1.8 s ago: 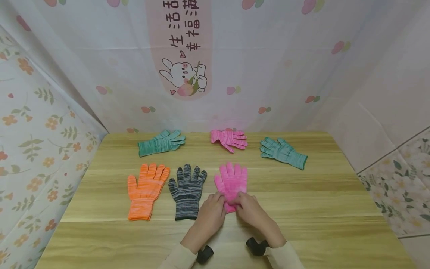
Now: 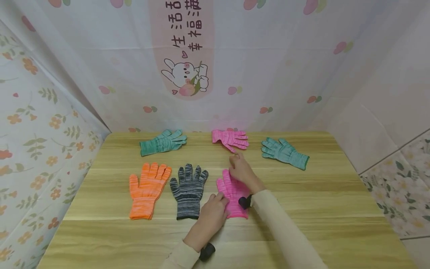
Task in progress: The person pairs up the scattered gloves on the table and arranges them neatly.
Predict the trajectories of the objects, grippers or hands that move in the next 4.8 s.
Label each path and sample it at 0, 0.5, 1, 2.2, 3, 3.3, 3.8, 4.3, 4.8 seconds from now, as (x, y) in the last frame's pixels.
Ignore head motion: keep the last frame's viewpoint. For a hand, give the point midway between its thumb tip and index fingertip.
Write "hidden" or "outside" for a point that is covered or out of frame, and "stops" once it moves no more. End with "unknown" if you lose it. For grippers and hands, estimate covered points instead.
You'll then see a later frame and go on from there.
pink knit glove: (230, 139) (230, 139) (241, 146) (257, 150) (251, 157) (240, 156) (235, 175) (236, 186) (236, 189)
right hand: (233, 163) (236, 159) (247, 163) (261, 140) (255, 143) (245, 152) (236, 188) (238, 204) (241, 213)

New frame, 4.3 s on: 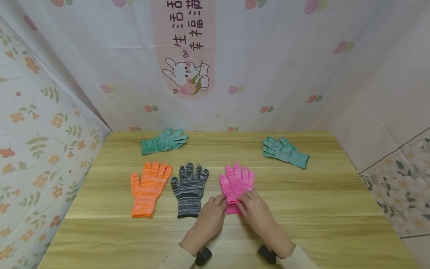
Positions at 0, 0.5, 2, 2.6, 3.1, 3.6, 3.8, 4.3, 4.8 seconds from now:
left hand: (230, 207) (226, 213) (226, 202) (231, 203) (234, 202) (234, 200) (235, 202) (237, 205) (239, 202)
right hand: (239, 203) (241, 211) (236, 209) (241, 208) (241, 204) (278, 174) (300, 164) (308, 168) (308, 157)

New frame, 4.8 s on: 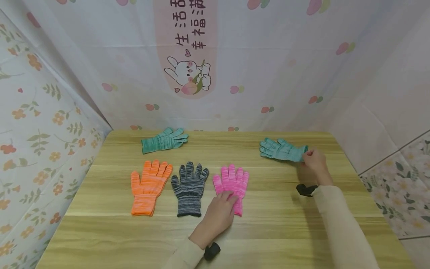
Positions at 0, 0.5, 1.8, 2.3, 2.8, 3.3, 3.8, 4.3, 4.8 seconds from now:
green knit glove: (283, 151) (294, 139) (278, 190) (277, 190) stops
left hand: (239, 202) (260, 179) (274, 214) stops
right hand: (308, 158) (311, 135) (290, 218) (289, 209) (290, 196) (288, 184) (277, 182) (272, 183) (272, 183)

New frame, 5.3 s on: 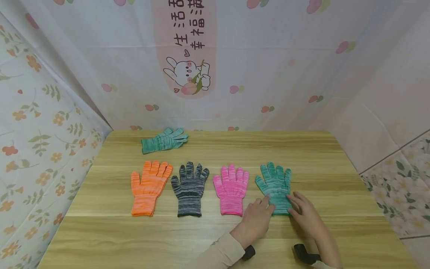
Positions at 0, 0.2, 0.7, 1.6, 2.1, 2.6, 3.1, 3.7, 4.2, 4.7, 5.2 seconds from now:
green knit glove: (165, 140) (165, 140) (165, 140) (165, 140) (165, 141) (168, 136) (186, 135) (256, 149) (282, 149) (281, 159) (277, 184)
left hand: (273, 214) (273, 214) (253, 182) (146, 156) (147, 157) (152, 136) (190, 120) (261, 136) (286, 140) (297, 163) (284, 210)

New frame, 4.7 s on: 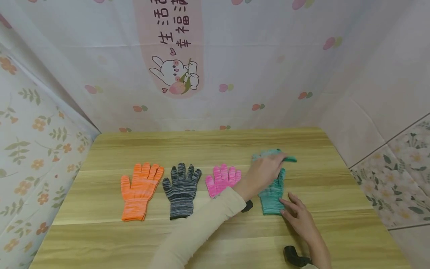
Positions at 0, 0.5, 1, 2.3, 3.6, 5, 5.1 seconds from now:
green knit glove: (272, 158) (269, 182) (271, 185) stops
left hand: (287, 161) (276, 208) (280, 210) (259, 201) (274, 194) (280, 196) (280, 196)
right hand: (283, 206) (285, 208) (288, 205) (289, 206) (285, 172) stops

